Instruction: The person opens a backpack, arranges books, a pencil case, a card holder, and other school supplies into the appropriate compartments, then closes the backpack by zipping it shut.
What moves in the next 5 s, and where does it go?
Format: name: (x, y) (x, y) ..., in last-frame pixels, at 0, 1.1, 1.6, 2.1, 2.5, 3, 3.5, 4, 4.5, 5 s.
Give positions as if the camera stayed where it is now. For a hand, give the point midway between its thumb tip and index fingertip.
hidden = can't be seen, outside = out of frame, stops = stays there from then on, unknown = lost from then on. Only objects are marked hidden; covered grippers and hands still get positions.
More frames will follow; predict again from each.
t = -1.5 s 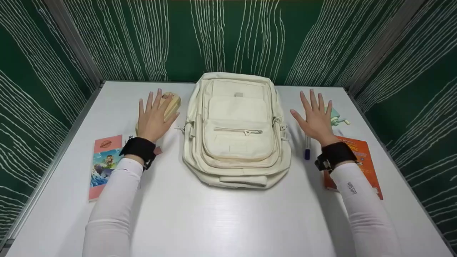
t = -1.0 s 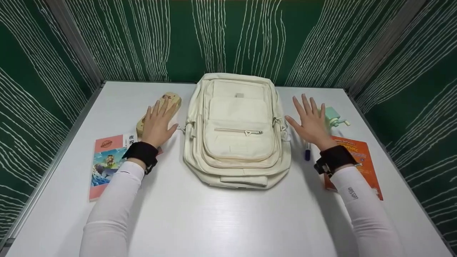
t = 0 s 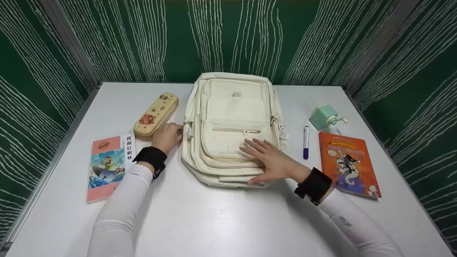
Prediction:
left hand: (192, 130) (188, 138) (187, 143) (177, 154) (178, 157) (184, 163) (194, 170) (208, 172) (215, 173) (212, 172)

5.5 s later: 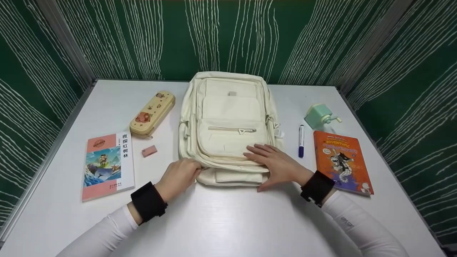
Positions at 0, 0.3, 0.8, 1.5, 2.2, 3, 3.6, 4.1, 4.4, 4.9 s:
left hand: (208, 171) (209, 170) (217, 169) (219, 167) (231, 166) (242, 171) (245, 170) (243, 171) (234, 161) (226, 161)

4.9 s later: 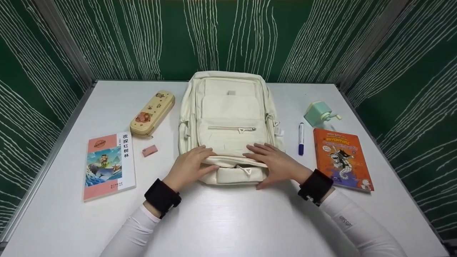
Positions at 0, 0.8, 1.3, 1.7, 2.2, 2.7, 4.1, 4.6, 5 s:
right hand: (260, 170) (251, 166) (249, 167) (247, 166) (247, 166) (257, 167) (297, 163) (301, 153) (298, 144)

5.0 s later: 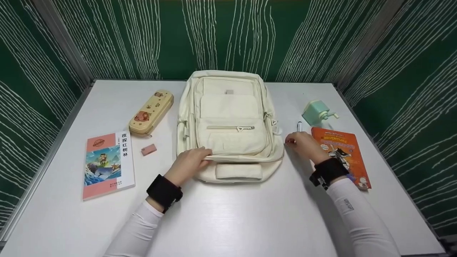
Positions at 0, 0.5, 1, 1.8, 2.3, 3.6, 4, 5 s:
left hand: (222, 159) (222, 158) (222, 157) (222, 160) (220, 158) (205, 156) (152, 145) (112, 166)
right hand: (296, 143) (292, 130) (289, 122) (291, 126) (265, 138) (253, 149) (254, 136) (254, 120)

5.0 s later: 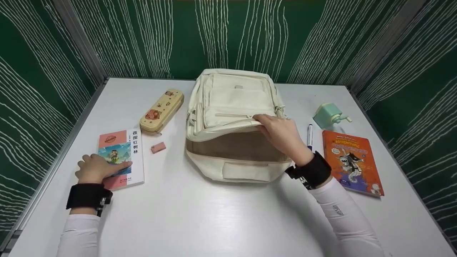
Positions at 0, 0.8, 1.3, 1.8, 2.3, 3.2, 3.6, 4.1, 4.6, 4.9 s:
pink and white book: (120, 158) (119, 160) (117, 156) (134, 164) (166, 171) (221, 152) (232, 145) stops
left hand: (122, 162) (117, 158) (109, 148) (128, 156) (163, 161) (218, 142) (233, 129) (232, 128) (237, 121) (240, 123)

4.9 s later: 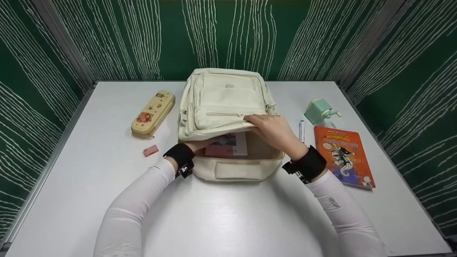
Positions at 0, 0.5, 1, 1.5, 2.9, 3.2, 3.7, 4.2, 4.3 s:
left hand: (232, 122) (228, 122) (221, 138) (198, 146) (222, 132) stops
right hand: (254, 122) (254, 124) (255, 124) (255, 125) (256, 127) (258, 130) (302, 132) (367, 162) (369, 166)

